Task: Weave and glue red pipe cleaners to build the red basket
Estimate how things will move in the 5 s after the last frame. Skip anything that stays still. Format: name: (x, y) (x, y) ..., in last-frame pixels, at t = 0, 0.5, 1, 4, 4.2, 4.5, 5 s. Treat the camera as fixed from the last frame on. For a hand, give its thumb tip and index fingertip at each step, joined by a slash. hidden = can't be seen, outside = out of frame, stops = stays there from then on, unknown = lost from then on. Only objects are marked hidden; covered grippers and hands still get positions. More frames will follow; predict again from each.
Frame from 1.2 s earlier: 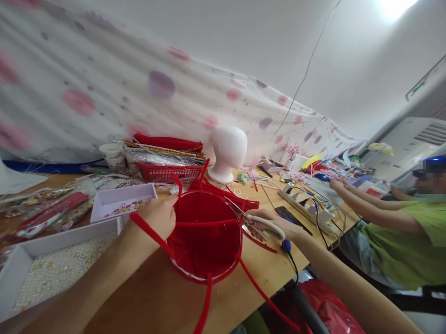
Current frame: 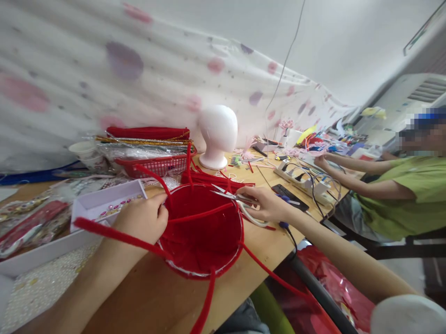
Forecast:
red woven pipe cleaner basket: (201, 230) (201, 229) (197, 233) hidden hidden (171, 245) (172, 245)
white-handled scissors: (242, 202) (240, 203) (251, 189) (229, 204) (230, 207) (235, 206) (228, 203)
right hand: (240, 209)/(237, 203) (239, 209)/(236, 203) (243, 192)/(243, 188) (230, 206)/(223, 205) (232, 207)/(223, 207) (232, 206)/(228, 210) (229, 204)/(220, 202)

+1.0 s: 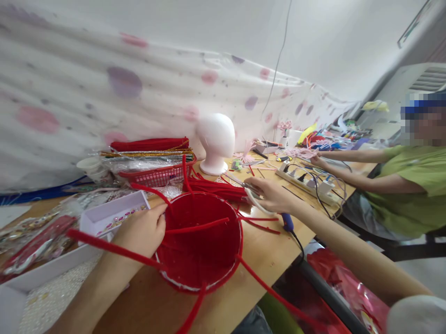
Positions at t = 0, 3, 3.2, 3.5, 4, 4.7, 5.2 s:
red woven pipe cleaner basket: (199, 241) hidden hidden (174, 254) (175, 254) (188, 254) (180, 256)
white-handled scissors: (251, 194) (230, 210) (231, 213) (236, 212) (229, 209) (235, 215) (234, 218)
right hand: (243, 198)/(243, 193) (231, 212)/(225, 212) (233, 213)/(224, 213) (233, 212)/(229, 216) (230, 210)/(221, 209) (238, 214)/(226, 212) (237, 217)/(230, 221)

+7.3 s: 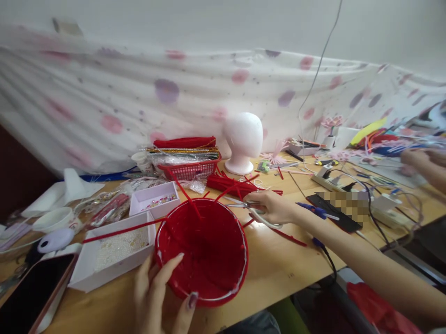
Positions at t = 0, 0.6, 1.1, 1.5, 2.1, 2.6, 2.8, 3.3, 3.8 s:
white-handled scissors: (255, 211) (246, 214) (254, 218) (260, 219) (254, 218) (253, 219) (256, 222) (272, 223) (267, 225)
right hand: (245, 213)/(247, 212) (250, 215)/(240, 214) (255, 217)/(252, 221) (257, 222)/(252, 221) (256, 220)/(250, 221) (257, 220)/(252, 223) (259, 222)/(254, 226) (266, 226)/(265, 225) (265, 228)/(260, 226)

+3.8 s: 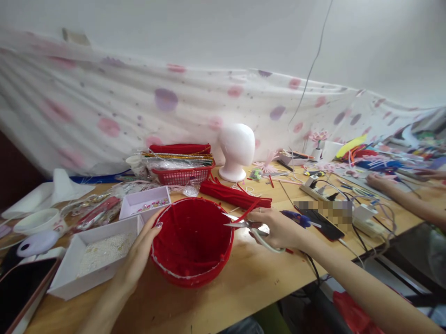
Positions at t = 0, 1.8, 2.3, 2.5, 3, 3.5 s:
red woven pipe cleaner basket: (192, 242) (195, 210) (214, 177) (211, 173) (204, 207) (191, 221)
left hand: (159, 220)/(164, 207) (169, 214)/(168, 194) (191, 183)/(175, 154) unknown
right hand: (253, 233)/(248, 231) (243, 218)/(242, 214) (243, 175)/(242, 152) (241, 181)/(237, 157) (253, 173)/(246, 146) (233, 181)/(230, 175)

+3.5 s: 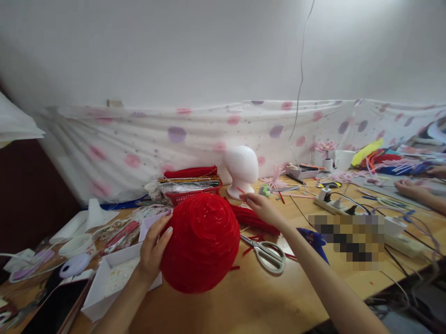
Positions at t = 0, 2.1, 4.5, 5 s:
red woven pipe cleaner basket: (200, 241) hidden hidden (111, 241)
right hand: (237, 201)/(234, 195) (260, 207)/(257, 197) (197, 257)/(198, 244) (204, 239)/(204, 232)

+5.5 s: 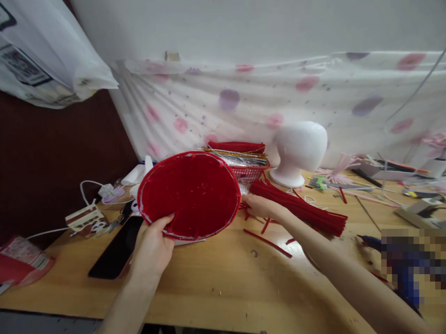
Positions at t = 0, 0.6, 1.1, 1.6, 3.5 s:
red woven pipe cleaner basket: (190, 196) (192, 199) (188, 190) (184, 183) (275, 237)
long red pipe cleaner offcut: (268, 243) (267, 225) (272, 219) hidden hidden
bunch of red pipe cleaner offcuts: (248, 210) (281, 226) (297, 221) (279, 218) hidden
left hand: (176, 212)/(168, 194) (186, 218)/(177, 194) unknown
right hand: (239, 211)/(239, 204) (278, 232)/(279, 224) (301, 223)/(303, 215) (266, 215)/(265, 205) (393, 328)/(347, 309)

